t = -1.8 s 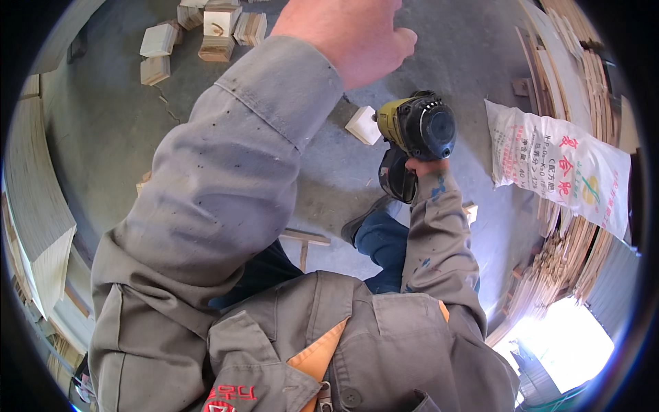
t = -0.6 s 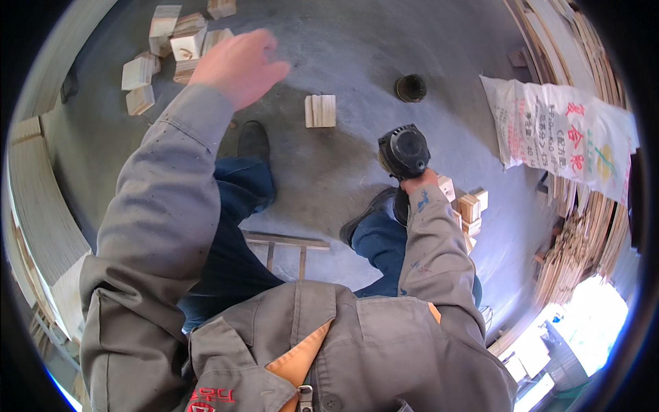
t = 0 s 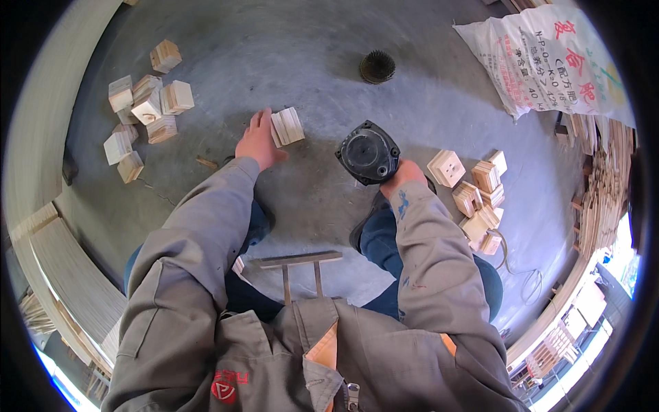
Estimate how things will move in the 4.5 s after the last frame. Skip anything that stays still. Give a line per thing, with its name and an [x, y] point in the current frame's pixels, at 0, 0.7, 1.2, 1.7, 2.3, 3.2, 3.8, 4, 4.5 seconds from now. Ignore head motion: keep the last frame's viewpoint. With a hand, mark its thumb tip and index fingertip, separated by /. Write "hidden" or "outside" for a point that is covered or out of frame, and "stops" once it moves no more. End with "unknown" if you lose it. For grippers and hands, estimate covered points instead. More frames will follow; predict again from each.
yellow and black nail gun: [369, 154] [371, 151] [378, 139] [383, 138] [391, 131] [381, 137] [387, 148] [390, 155] [393, 162]
pale layered plywood block: [286, 127] [273, 103] [97, 137] [158, 294] [176, 310] [182, 311] hidden hidden hidden
left hand: [280, 154]/[266, 109] [271, 120]/[253, 90] [103, 157]/[79, 129] [168, 304]/[145, 294] [173, 303]/[161, 302] [174, 295]/[166, 303] [150, 160]/[130, 147] [168, 126]/[146, 112] [189, 106]/[162, 101]
right hand: [386, 181]/[389, 169] [388, 176]/[389, 168] [390, 164]/[391, 156] [396, 161]/[398, 152] [401, 157]/[403, 146] [399, 163]/[402, 154] [398, 174]/[397, 163] [393, 178]/[399, 165] [404, 163]/[394, 162]

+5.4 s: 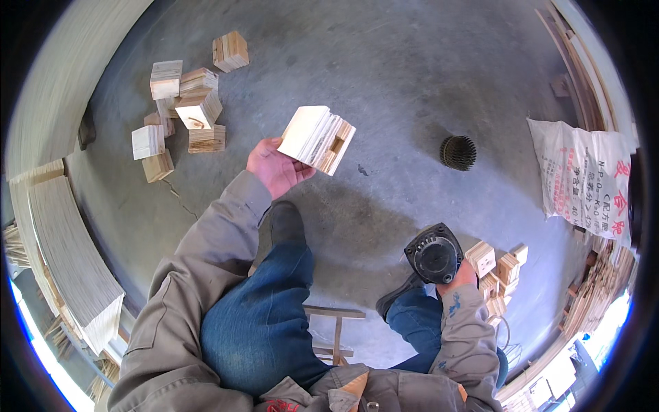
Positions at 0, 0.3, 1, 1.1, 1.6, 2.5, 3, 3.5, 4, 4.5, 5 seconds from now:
yellow and black nail gun: [433, 254] [436, 254] [435, 254] [436, 257] [443, 254] [449, 251] stops
plywood block with a notch: [317, 139] [313, 145] [303, 168] [310, 168] [322, 168] [312, 159] [309, 155] [312, 161] [328, 176] [311, 165] [315, 171]
left hand: [278, 137]/[307, 137] [274, 140]/[305, 140] [278, 141]/[299, 151] [282, 142]/[301, 153] [289, 145]/[304, 161] [293, 156]/[299, 164] [283, 154]/[290, 164] [293, 168]/[279, 158] [325, 203]/[309, 154] [297, 183]/[298, 142] [301, 193]/[300, 147]
right hand: [434, 273]/[449, 263] [433, 271]/[448, 262] [431, 271]/[442, 262] [431, 271]/[439, 263] [451, 257]/[443, 247] [448, 259]/[445, 250] [463, 252]/[453, 243] stops

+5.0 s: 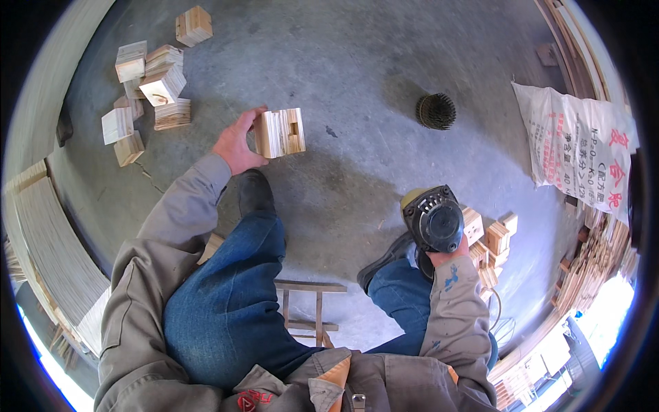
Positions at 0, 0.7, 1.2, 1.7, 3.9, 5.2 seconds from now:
yellow and black nail gun: [432, 218] [430, 222] [429, 223] [429, 226] [400, 219] [424, 226]
plywood block with a notch: [280, 133] [284, 126] [280, 119] [283, 123] [494, 168] [494, 168]
plywood block with a dark knot mark: [163, 84] [163, 84] [163, 84] [163, 84] [163, 84] [155, 71]
left hand: [267, 158]/[265, 111] [276, 159]/[265, 109] [267, 136]/[270, 114] [265, 136]/[268, 118] [225, 193]/[225, 174] [149, 74]/[157, 76]
right hand: [452, 220]/[440, 208] [450, 222]/[439, 212] [449, 223]/[438, 212] [447, 227]/[437, 216] [430, 215]/[418, 208] [446, 223]/[434, 213]

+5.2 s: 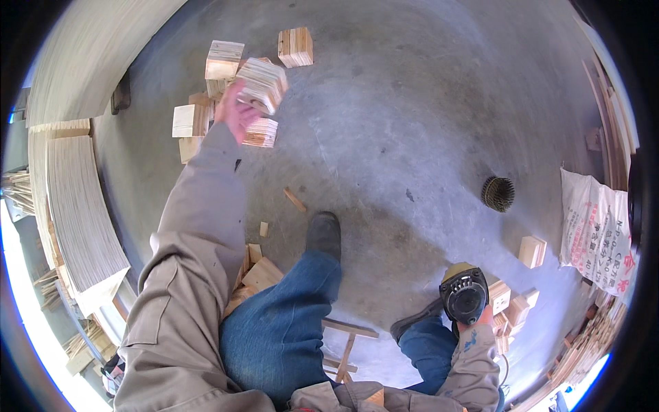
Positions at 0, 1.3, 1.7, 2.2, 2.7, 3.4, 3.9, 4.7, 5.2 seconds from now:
plywood block with a dark knot mark: [261, 85] [364, 168] [389, 206] [417, 222] [419, 221] [422, 233] stops
plywood block with a tan face: [259, 132] [259, 132] [259, 132] [259, 132] [259, 132] [259, 132] [265, 132] [387, 220] [394, 224]
left hand: [247, 83]/[249, 87] [354, 184]/[347, 135] [367, 228]/[392, 205] [410, 238]/[427, 203] [407, 213]/[414, 196] [313, 164]/[319, 136] [247, 136]/[256, 109] [376, 207]/[373, 201] [380, 220]/[385, 186]

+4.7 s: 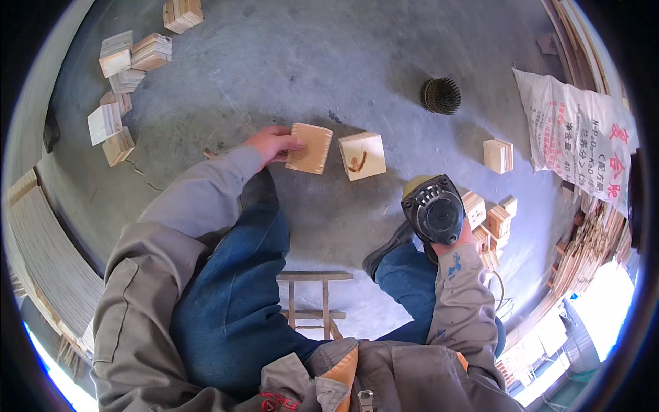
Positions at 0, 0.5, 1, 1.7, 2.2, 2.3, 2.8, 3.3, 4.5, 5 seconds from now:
yellow and black nail gun: [433, 209] [432, 211] [435, 207] [435, 182] [442, 180] [414, 164] [383, 150] [418, 162] [393, 215] [400, 206]
plywood block with a tan face: [309, 148] [318, 151] [314, 149] [313, 147] [313, 147] [313, 147] [313, 147] [313, 147] [313, 146] [291, 122]
left hand: [297, 138]/[296, 134] [308, 152]/[303, 115] [301, 168]/[312, 122] [292, 369]/[267, 312] [394, 351]/[398, 341] [404, 344]/[407, 333] [404, 350]/[408, 338] [395, 349]/[396, 338] [307, 172]/[295, 138] [284, 129]/[271, 104]
right hand: [452, 210]/[441, 197] [451, 211]/[440, 199] [454, 207]/[443, 197] [437, 218]/[438, 202] [470, 192]/[452, 173] [439, 176]/[421, 156] [377, 200]/[367, 153] [412, 208]/[413, 165] [411, 241]/[412, 225] [410, 229]/[410, 217]

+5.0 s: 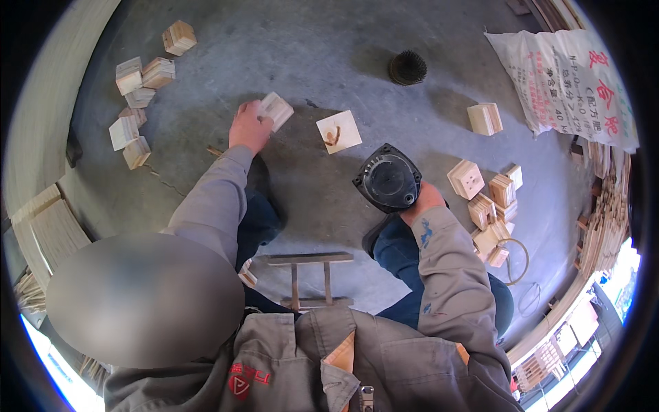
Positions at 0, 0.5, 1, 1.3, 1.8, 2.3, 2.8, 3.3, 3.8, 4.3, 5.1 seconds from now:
yellow and black nail gun: [388, 179] [389, 178] [387, 175] [384, 167] [391, 161] [379, 155] [345, 124] [382, 131] [396, 179] [376, 188] [367, 203]
plywood block with a tan face: [274, 111] [293, 124] [296, 135] stops
left hand: [271, 120]/[259, 101] [280, 127]/[275, 123] [265, 103]/[261, 107] [249, 40]/[250, 33] [346, 308]/[359, 292] [374, 313]/[383, 298] [369, 320]/[384, 303] [359, 304]/[365, 291] [352, 291]/[352, 283] [311, 236]/[321, 216] [294, 139]/[304, 121]
right hand: [401, 201]/[401, 190] [402, 201]/[403, 191] [402, 200]/[402, 188] [403, 195]/[401, 183] [407, 200]/[407, 181] [391, 182]/[390, 151] [355, 159]/[347, 128] [391, 170]/[390, 144] [411, 213]/[410, 198] [394, 209]/[395, 195] [388, 220]/[394, 201]

